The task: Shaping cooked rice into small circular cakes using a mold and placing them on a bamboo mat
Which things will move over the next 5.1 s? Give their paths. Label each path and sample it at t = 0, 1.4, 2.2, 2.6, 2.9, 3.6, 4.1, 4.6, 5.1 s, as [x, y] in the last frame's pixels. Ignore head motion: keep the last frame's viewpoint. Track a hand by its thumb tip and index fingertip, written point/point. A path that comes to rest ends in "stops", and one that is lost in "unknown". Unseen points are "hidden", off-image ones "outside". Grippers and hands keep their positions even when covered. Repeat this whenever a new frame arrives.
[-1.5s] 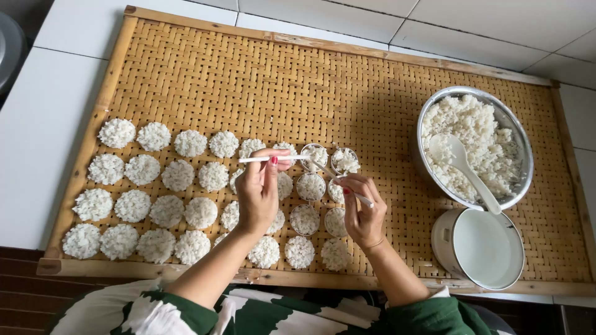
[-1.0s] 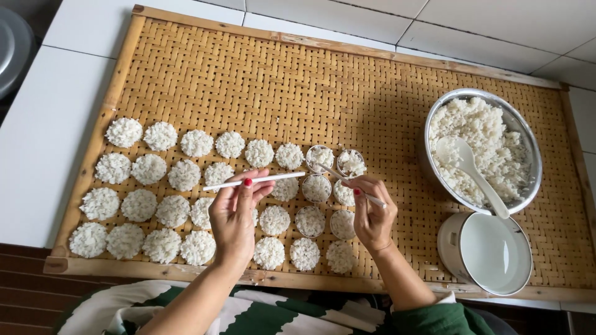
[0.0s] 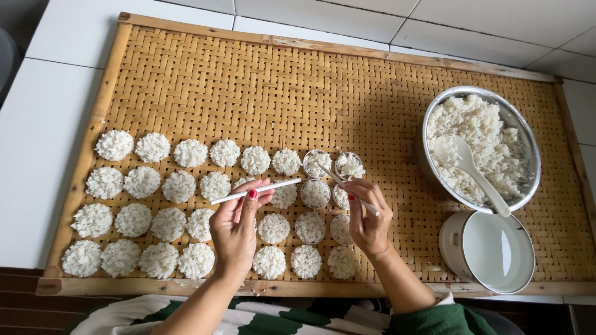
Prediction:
white chopstick: [256, 191] [329, 172] [335, 174] [300, 182] [285, 200] [281, 196] [283, 197] [327, 149] [327, 147]
white chopstick: [348, 189] [395, 181] [398, 183] [397, 182] [386, 174] [385, 176] [386, 170] [382, 155] [380, 153]
left hand: [256, 193]/[264, 179] [328, 176]/[338, 164] [334, 178]/[342, 167] [300, 181]/[309, 172] [281, 203]/[289, 192] [278, 200]/[285, 188] [279, 202]/[286, 189] [325, 148]/[332, 141] [326, 147]/[331, 140]
right hand: [352, 192]/[344, 189] [410, 181]/[396, 180] [415, 182]/[399, 183] [413, 179]/[398, 181] [402, 177]/[393, 174] [397, 177]/[388, 174] [400, 172]/[391, 168] [395, 148]/[382, 152] [393, 146]/[381, 151]

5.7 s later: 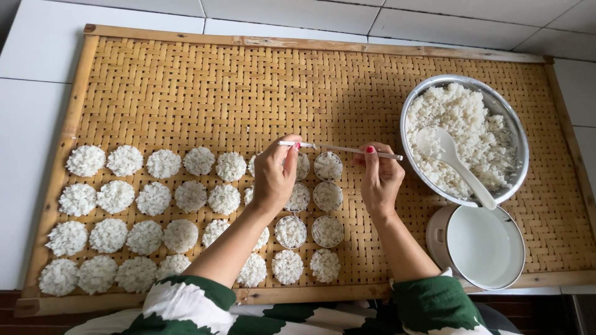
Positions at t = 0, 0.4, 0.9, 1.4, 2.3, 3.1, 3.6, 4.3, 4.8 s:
white chopstick: [297, 144] [298, 143] [283, 154] [300, 142] [257, 161] [226, 200] stops
white chopstick: [361, 152] [361, 153] [350, 160] [339, 160] [337, 170] [338, 165] [337, 160] [329, 168] [339, 172]
left hand: [294, 145]/[300, 136] [296, 143]/[301, 136] [280, 155]/[287, 146] [299, 142]/[306, 136] [254, 164]/[263, 154] [224, 205]/[230, 190] stops
right hand: [373, 147]/[361, 148] [372, 147]/[359, 150] [367, 154]/[352, 157] [349, 155]/[341, 158] [345, 169]/[334, 169] [348, 165]/[342, 162] [350, 158]/[342, 158] [347, 163]/[334, 165] [357, 167]/[342, 169]

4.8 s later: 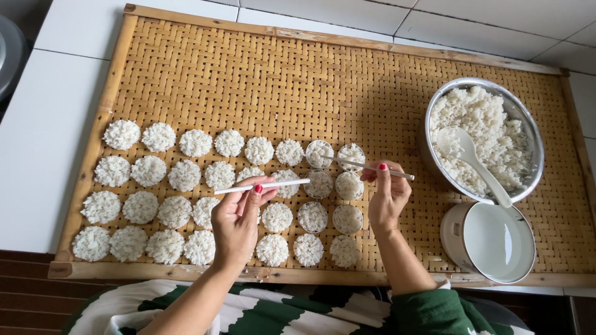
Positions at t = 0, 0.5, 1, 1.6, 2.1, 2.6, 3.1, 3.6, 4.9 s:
white chopstick: [368, 167] [355, 172] [361, 172] [361, 173] [377, 170] [376, 167] [364, 163] [363, 168] [357, 162]
right hand: [386, 164]/[371, 164] [367, 168]/[354, 171] [379, 169]/[365, 170] [379, 168]/[364, 171] [393, 167]/[377, 167] [387, 165]/[373, 165] [374, 162]/[362, 162] [376, 165]/[363, 165] [368, 159]/[356, 160]

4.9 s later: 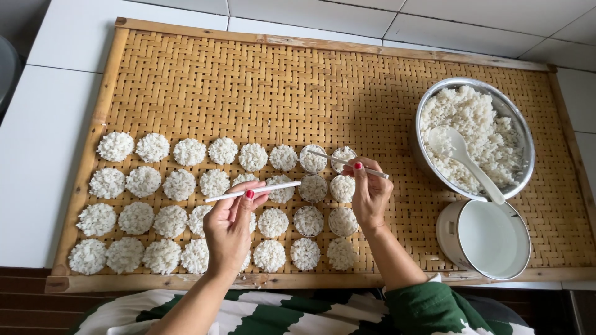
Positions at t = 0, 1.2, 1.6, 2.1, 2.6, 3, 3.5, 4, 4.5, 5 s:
white chopstick: [347, 163] [366, 173] [371, 177] [365, 173] [385, 174] [400, 178] [400, 171] [391, 170] [398, 164] [396, 157]
right hand: [358, 160]/[346, 161] [381, 169]/[366, 171] [390, 170]/[374, 175] [384, 168]/[369, 170] [401, 173]/[393, 172] [414, 176]/[405, 176] [413, 171]/[407, 169] [404, 170]/[397, 169] [412, 165]/[406, 164] [415, 161]/[407, 160]

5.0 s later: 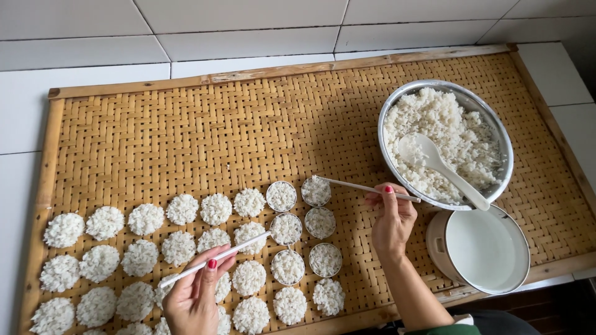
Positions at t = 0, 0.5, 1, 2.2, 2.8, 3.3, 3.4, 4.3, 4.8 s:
white chopstick: [369, 189] [364, 189] [356, 192] [364, 201] [365, 202] [372, 198] [376, 200] [372, 199] [367, 199]
right hand: [389, 189]/[380, 190] [379, 189]/[370, 189] [369, 193]/[362, 191] [382, 201]/[373, 200] [381, 201]/[374, 201] [387, 198]/[378, 198] [390, 198]/[381, 198] [384, 202]/[378, 198] [380, 202]/[373, 199]

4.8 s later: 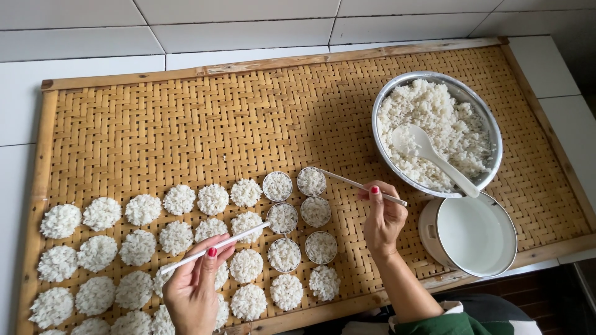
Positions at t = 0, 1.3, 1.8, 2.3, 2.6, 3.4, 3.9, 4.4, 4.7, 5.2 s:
white chopstick: [361, 186] [365, 191] [361, 196] [374, 192] [372, 193] [364, 195] [362, 191] [377, 189] [371, 188] [363, 185]
right hand: [374, 189]/[367, 186] [378, 190]/[371, 190] [377, 194]/[368, 195] [390, 190]/[385, 190] [386, 190]/[380, 190] [380, 192]/[373, 194] [379, 191]/[372, 191] [393, 190]/[386, 189] [387, 189]/[377, 188] [375, 187]/[367, 185]

